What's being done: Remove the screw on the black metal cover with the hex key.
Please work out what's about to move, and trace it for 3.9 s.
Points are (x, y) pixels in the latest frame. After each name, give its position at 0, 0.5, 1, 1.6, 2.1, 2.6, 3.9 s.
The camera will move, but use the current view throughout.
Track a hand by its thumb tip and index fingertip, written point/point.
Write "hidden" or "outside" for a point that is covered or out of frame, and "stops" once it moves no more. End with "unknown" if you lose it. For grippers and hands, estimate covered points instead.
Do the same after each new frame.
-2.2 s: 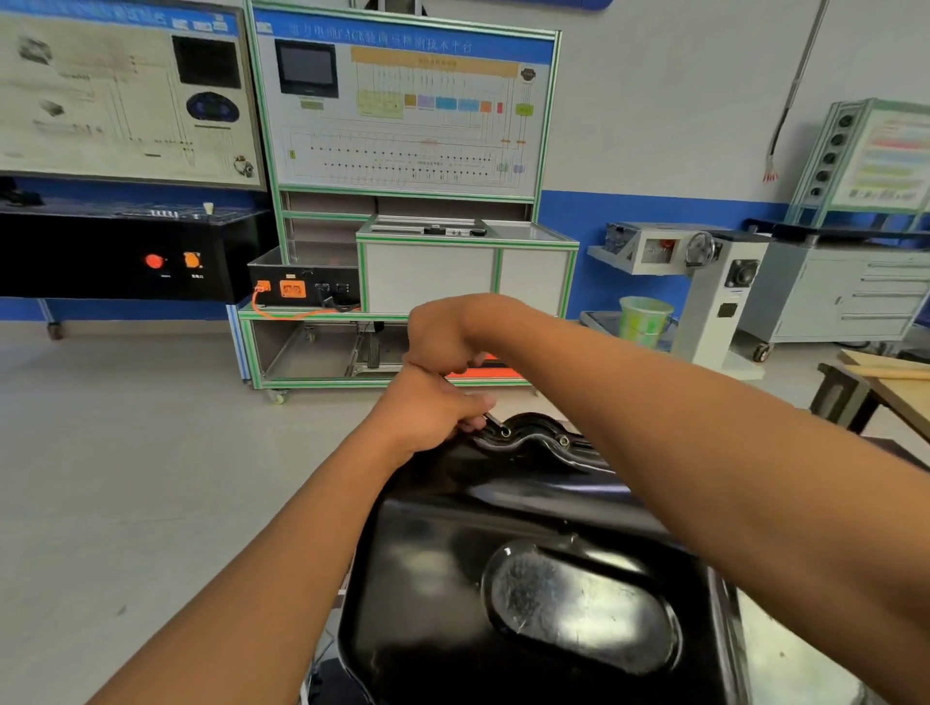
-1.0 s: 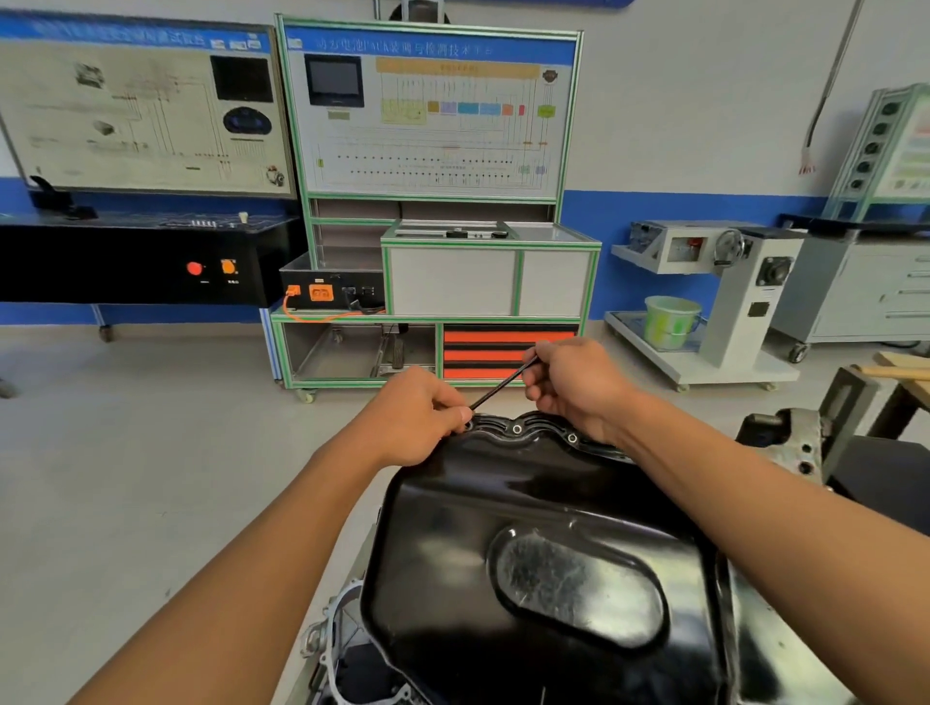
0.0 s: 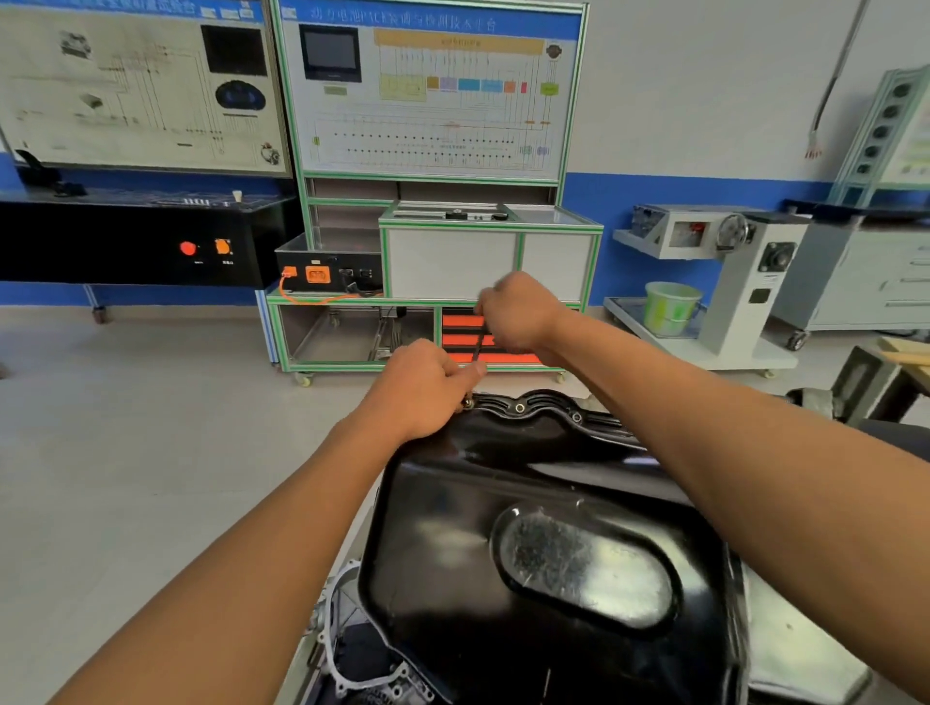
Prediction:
black L-shaped hex key: (478, 349) (421, 403) (278, 579) (361, 686) (382, 646) (377, 653) (385, 654)
left hand: (479, 363)/(454, 404) (400, 402)/(416, 402) (261, 558)/(284, 556) (345, 695)/(354, 689) (362, 658)/(389, 663) (358, 665)/(381, 678) (369, 669)/(388, 684)
right hand: (489, 303)/(483, 322) (415, 300)/(423, 337) (261, 641)/(227, 686) (405, 634)/(371, 684) (408, 601)/(381, 646) (402, 607)/(374, 653) (407, 597)/(386, 652)

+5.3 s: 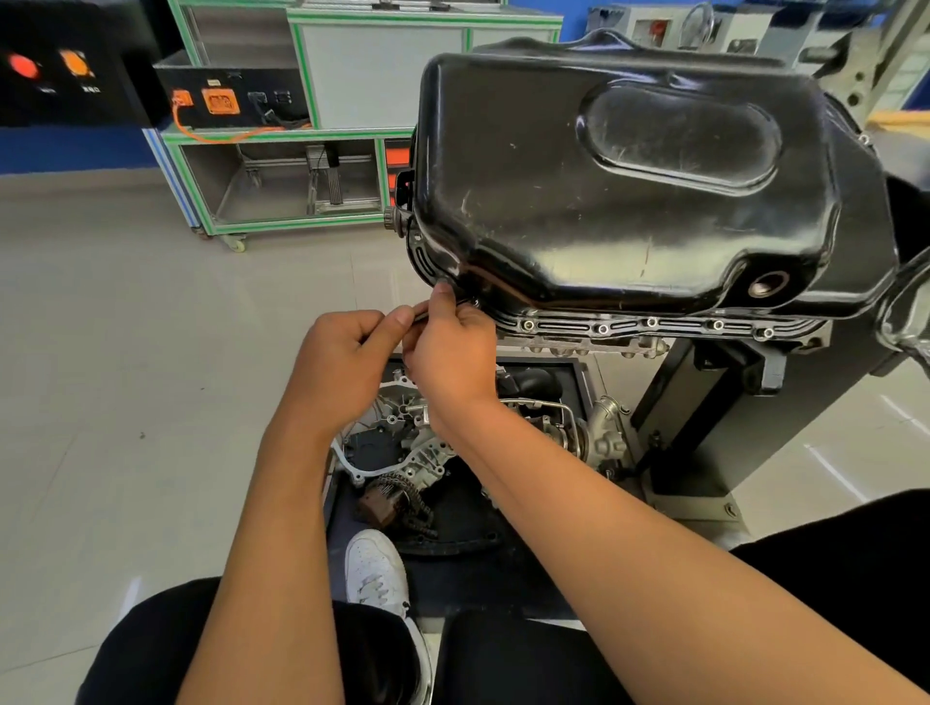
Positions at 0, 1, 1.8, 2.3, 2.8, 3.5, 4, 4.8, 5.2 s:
black L-shaped hex key: (417, 314) (438, 348) (458, 353) (465, 344) (493, 330) (533, 370) (530, 381) (530, 376) (541, 372)
left hand: (403, 303)/(399, 348) (421, 343)/(448, 395) (451, 367)/(498, 394) (445, 371)/(476, 411) (541, 383)/(566, 378) (532, 341)/(545, 355) (536, 336)/(539, 378) (532, 334)/(538, 367) (535, 332)/(554, 359)
right hand: (436, 284)/(400, 334) (443, 301)/(434, 357) (460, 314)/(463, 372) (451, 307)/(451, 365) (484, 329)/(498, 367) (528, 383)/(523, 401) (511, 399)/(504, 424) (499, 406)/(491, 436) (535, 401)/(535, 438)

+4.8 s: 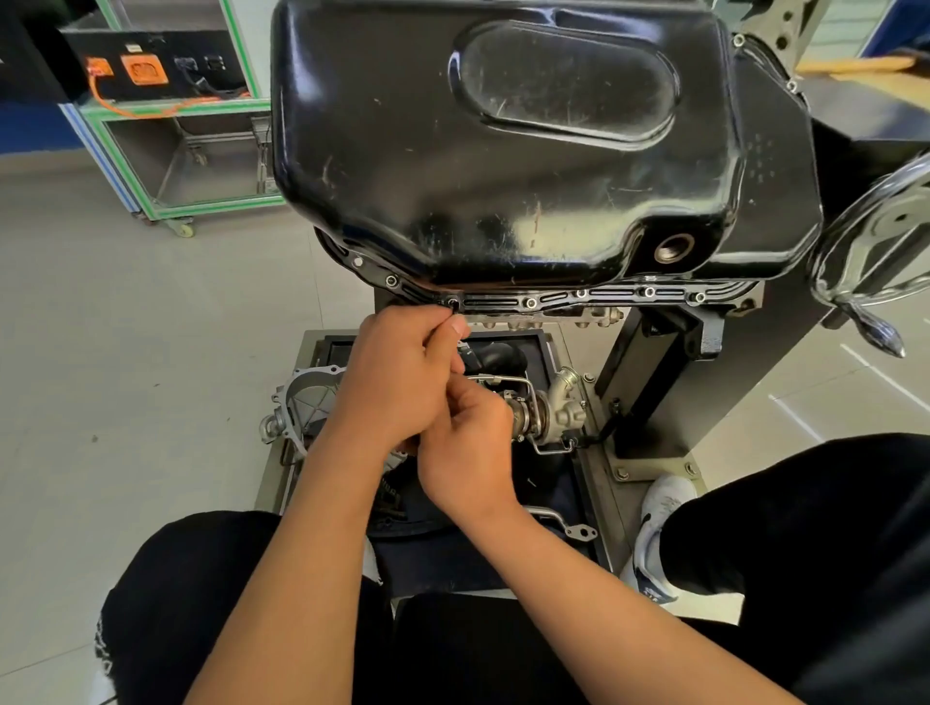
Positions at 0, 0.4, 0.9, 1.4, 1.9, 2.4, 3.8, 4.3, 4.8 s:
black L-shaped hex key: (456, 358) (468, 352) (513, 318) (565, 369) (534, 355) (535, 354) (550, 369) (600, 333) (607, 307)
left hand: (454, 313)/(464, 347) (458, 311)/(481, 338) (466, 298)/(493, 298) (556, 320)/(563, 360) (526, 308)/(527, 350) (529, 311)/(528, 353) (540, 318)/(559, 352) (555, 303)/(585, 316) (556, 298)/(586, 301)
right hand: (428, 390)/(416, 424) (465, 382)/(465, 421) (545, 328)/(547, 313) (534, 432)/(538, 465) (495, 430)/(512, 457) (488, 430)/(499, 454) (536, 400)/(535, 440) (621, 346)/(641, 381) (650, 312)/(646, 293)

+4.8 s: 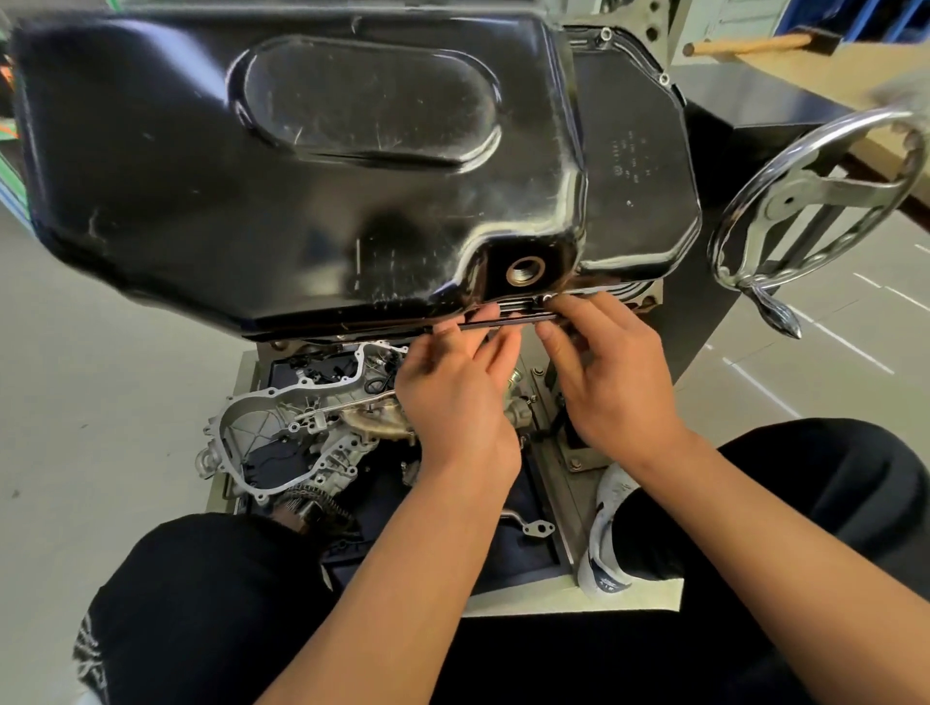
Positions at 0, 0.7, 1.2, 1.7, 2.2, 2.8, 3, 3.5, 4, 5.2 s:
black L-shaped hex key: (503, 321) (530, 349) (508, 370) (487, 356) (501, 374) (571, 311) (586, 352) (569, 359) (562, 358) (622, 318)
left hand: (446, 318)/(477, 319) (489, 323)/(521, 331) (489, 323)/(510, 344) (479, 314)/(499, 326) (476, 325)/(508, 347) (519, 300)/(548, 303) (580, 320)/(598, 346) (556, 320)/(570, 343) (545, 314)/(567, 339) (572, 300)/(604, 319)
right hand: (547, 322)/(545, 302) (559, 367)/(547, 358) (491, 440)/(509, 473) (451, 445)/(469, 476) (476, 446)/(496, 465) (618, 317)/(611, 328) (595, 381)/(606, 410) (526, 443)/(544, 480) (517, 434)/(539, 469) (675, 335)/(674, 351)

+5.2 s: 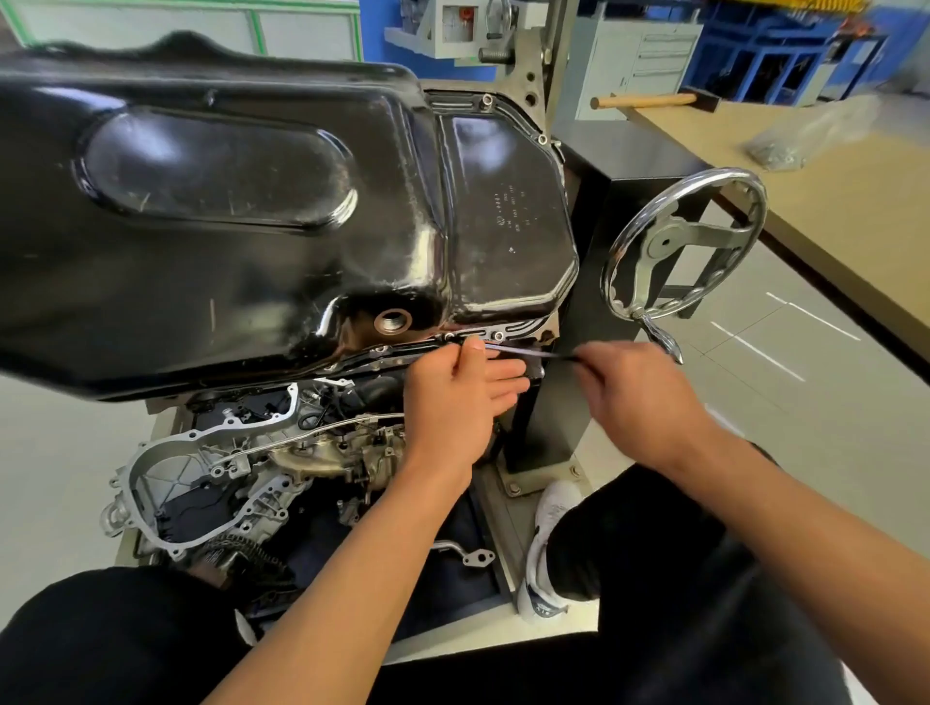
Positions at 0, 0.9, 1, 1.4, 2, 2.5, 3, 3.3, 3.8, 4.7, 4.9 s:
black L-shaped hex key: (520, 352) (565, 360) (541, 371) (523, 401) (515, 391) (528, 399) (559, 323) (561, 325) (586, 365) (576, 362) (570, 361)
left hand: (471, 337)/(503, 354) (519, 344)/(543, 352) (508, 343)/(531, 366) (516, 353)/(514, 397) (512, 346)/(503, 395) (518, 343)/(521, 388) (530, 321)/(557, 328) (539, 325)/(549, 322) (576, 332)/(594, 360) (571, 318)/(591, 334) (561, 319)/(584, 338)
right hand: (570, 366)/(572, 380) (587, 340)/(592, 364) (559, 402)/(564, 408) (499, 442)/(508, 486) (486, 450)/(501, 478) (512, 422)/(535, 466) (603, 309)/(596, 305) (604, 313)/(591, 304) (582, 374)/(579, 393) (553, 389)/(592, 423) (548, 390)/(583, 424)

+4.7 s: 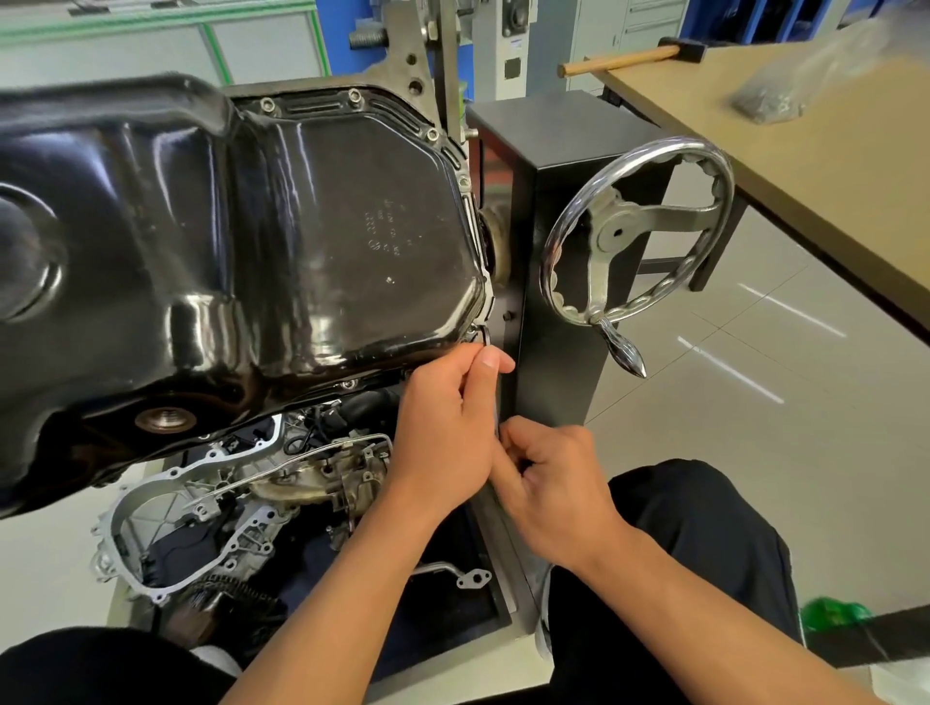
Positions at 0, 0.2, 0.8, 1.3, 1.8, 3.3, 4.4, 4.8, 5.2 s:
black L-shaped hex key: (496, 398) (491, 396) (488, 398) (490, 395) (517, 384) (514, 364) (531, 344) (513, 336) (521, 343)
left hand: (484, 347)/(513, 362) (475, 348)/(506, 368) (476, 350)/(503, 375) (473, 347)/(500, 381) (489, 343)/(524, 371) (534, 373)/(567, 360) (420, 362)/(433, 345) (449, 330)/(474, 300) (486, 336)/(503, 299)
right hand: (477, 430)/(512, 475) (472, 430)/(505, 474) (457, 441)/(462, 472) (469, 427)/(488, 474) (515, 407)/(542, 429) (538, 305)/(519, 309) (515, 332)/(493, 357) (499, 329)/(481, 337) (498, 323)/(479, 287)

